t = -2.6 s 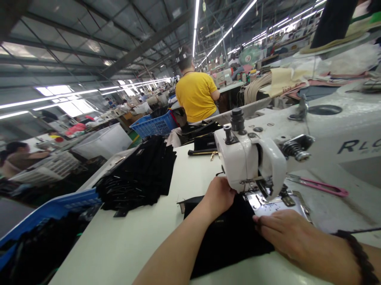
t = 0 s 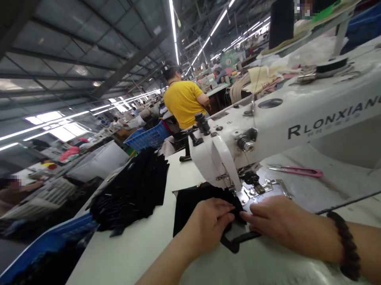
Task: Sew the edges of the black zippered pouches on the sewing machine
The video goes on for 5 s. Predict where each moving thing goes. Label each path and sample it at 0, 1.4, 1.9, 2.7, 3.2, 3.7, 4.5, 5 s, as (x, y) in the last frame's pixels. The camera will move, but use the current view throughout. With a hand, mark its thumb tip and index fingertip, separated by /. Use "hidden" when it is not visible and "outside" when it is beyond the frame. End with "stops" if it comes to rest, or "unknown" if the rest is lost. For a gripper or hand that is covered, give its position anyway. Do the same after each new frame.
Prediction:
black zippered pouch: (202, 207) (209, 213) (205, 203) (201, 195) (199, 194) (210, 242) (233, 246) (227, 248)
left hand: (232, 213)/(240, 211) (247, 231)/(248, 224) (238, 216)/(238, 210) (235, 201)/(236, 204) (233, 196)/(234, 199) (234, 225)/(233, 212) (242, 224)/(239, 221) (246, 279)/(248, 253)

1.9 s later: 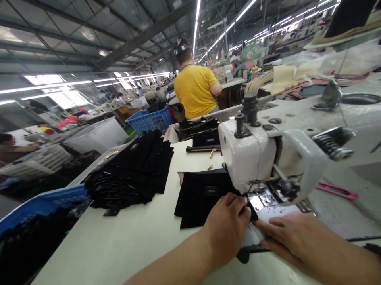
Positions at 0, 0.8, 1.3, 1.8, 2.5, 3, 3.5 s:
black zippered pouch: (211, 201) (208, 191) (206, 190) (216, 245) (241, 254) (238, 258) outside
left hand: (248, 222)/(249, 215) (246, 205)/(246, 209) (245, 200)/(244, 203) (245, 232)/(244, 217) (254, 233)/(250, 228) outside/(261, 267) outside
right hand: (260, 235)/(260, 234) (263, 238)/(249, 217) (264, 237)/(249, 216) (262, 237)/(255, 233) (271, 256)/(270, 255) outside/(269, 270) outside

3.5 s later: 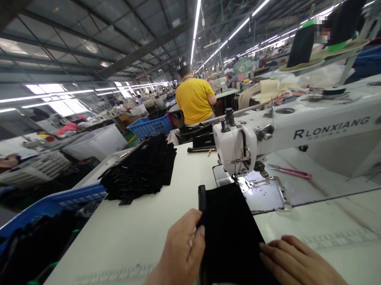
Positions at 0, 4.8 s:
black zippered pouch: (232, 236) (221, 189)
left hand: (206, 233)/(215, 233) (241, 220)/(244, 212)
right hand: (285, 276)/(258, 259) (257, 223)/(249, 222)

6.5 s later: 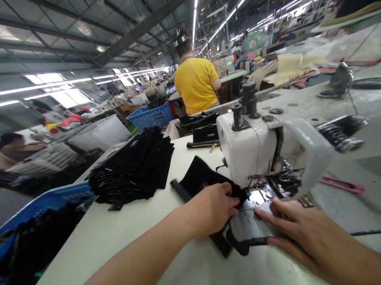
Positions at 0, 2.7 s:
black zippered pouch: (207, 194) (216, 214)
left hand: (240, 212)/(238, 209) (257, 248)/(256, 223)
right hand: (270, 234)/(254, 212) (309, 251)/(271, 236)

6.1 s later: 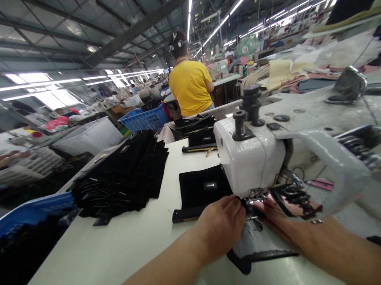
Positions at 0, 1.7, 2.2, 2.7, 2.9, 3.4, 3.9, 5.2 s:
black zippered pouch: (210, 192) (208, 199) (208, 221) outside outside outside outside (314, 253)
left hand: (242, 217)/(244, 209) (244, 224)/(246, 215) (245, 252)/(243, 250) outside (163, 279)/(160, 239) outside/(129, 274) outside/(200, 261) (243, 220)/(235, 203)

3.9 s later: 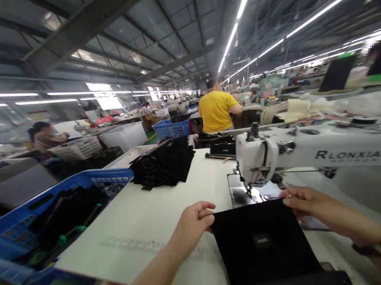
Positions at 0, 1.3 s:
black zippered pouch: (263, 245) (290, 224)
left hand: (218, 217)/(216, 208) (245, 197)/(241, 190)

